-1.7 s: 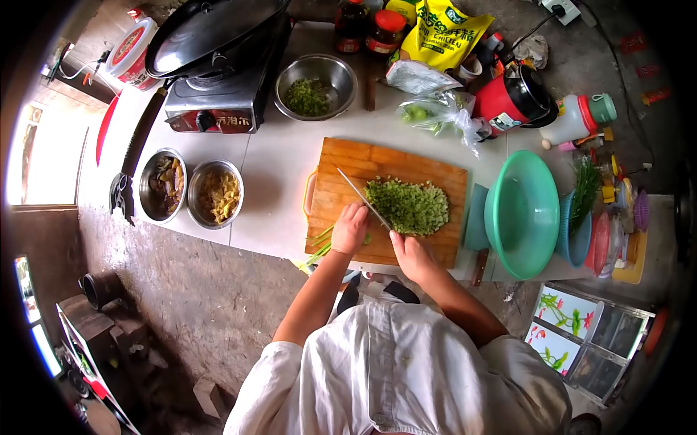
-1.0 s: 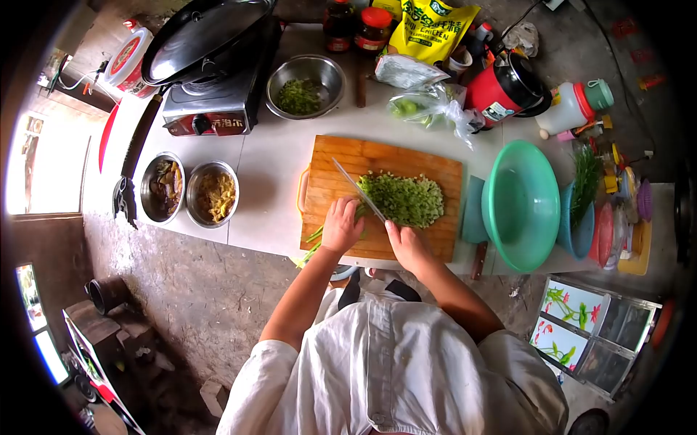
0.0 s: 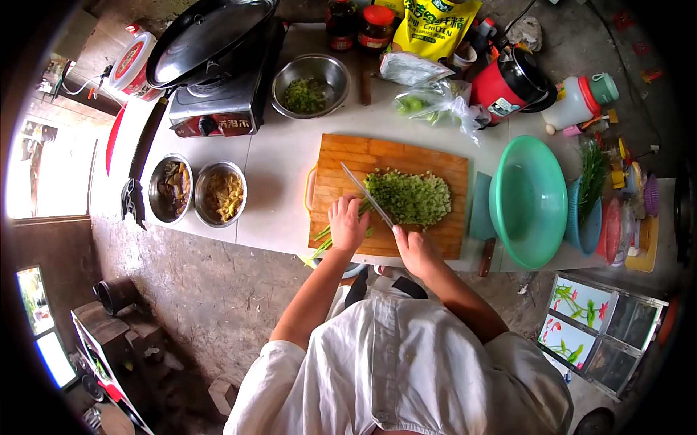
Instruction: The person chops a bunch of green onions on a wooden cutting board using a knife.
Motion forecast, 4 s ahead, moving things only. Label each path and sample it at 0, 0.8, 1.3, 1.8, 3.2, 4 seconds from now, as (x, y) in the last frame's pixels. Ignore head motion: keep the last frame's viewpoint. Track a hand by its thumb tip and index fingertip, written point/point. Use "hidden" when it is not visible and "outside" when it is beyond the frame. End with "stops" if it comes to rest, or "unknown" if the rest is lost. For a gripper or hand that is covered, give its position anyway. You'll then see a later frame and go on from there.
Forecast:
right hand: (395, 227)/(406, 250) (382, 220)/(389, 230) (394, 219)/(405, 232) (390, 222)/(396, 234) (392, 226)/(399, 245) (381, 224)/(394, 244)

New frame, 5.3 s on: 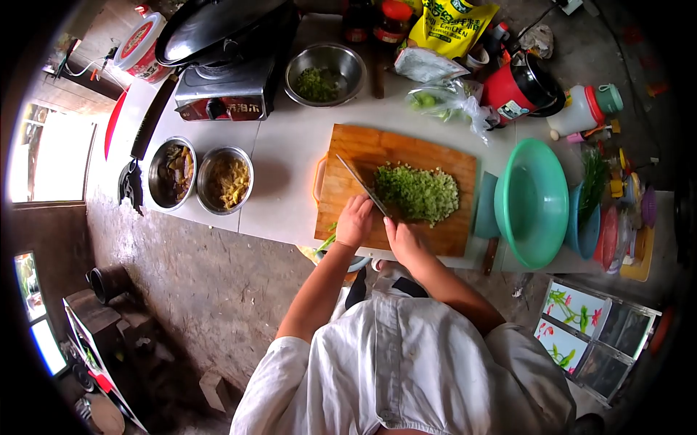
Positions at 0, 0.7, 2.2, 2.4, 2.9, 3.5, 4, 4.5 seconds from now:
steel kitchen knife: (366, 189) (370, 188) (364, 194) (361, 189) (379, 189) (382, 194) (378, 197) (372, 196)
bunch of green onions: (338, 232) (338, 228) (353, 210) (356, 208) (368, 205) stops
right hand: (388, 218)/(397, 235) (392, 217)/(400, 238) (383, 222)/(394, 244) (382, 215)/(393, 238) (404, 215)/(409, 234) (406, 223)/(411, 240) (399, 226)/(404, 235) (394, 228)/(398, 234)

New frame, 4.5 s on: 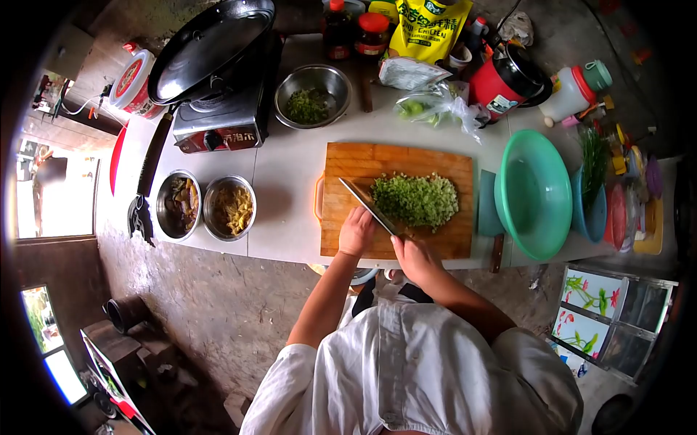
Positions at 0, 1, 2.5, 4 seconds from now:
steel kitchen knife: (370, 209) (367, 201) (366, 219) (355, 204)
right hand: (394, 238)/(400, 243) (389, 227)/(401, 246) (391, 246)/(400, 251) (377, 229)/(390, 246)

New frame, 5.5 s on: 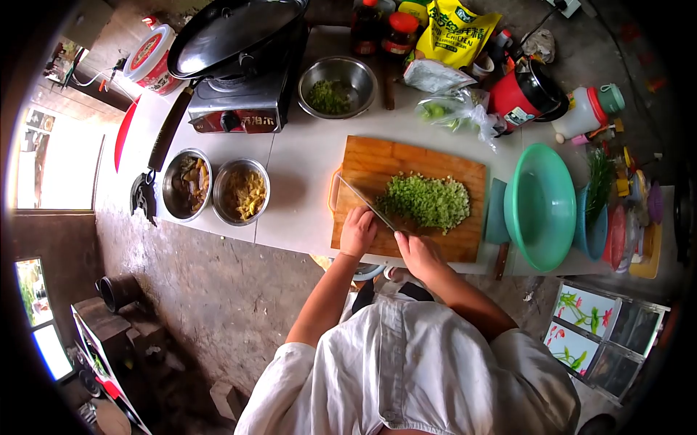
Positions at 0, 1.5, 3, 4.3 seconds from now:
steel kitchen knife: (370, 206) (404, 199) (395, 205) (389, 204)
bunch of green onions: (370, 213) (400, 212) (389, 212) hidden
left hand: (373, 222)/(374, 215) (400, 221)/(403, 212) (390, 224)/(395, 215) (385, 226)/(392, 218)
right hand: (396, 235)/(403, 243) (429, 225)/(432, 243) (419, 231)/(423, 241) (412, 233)/(420, 251)

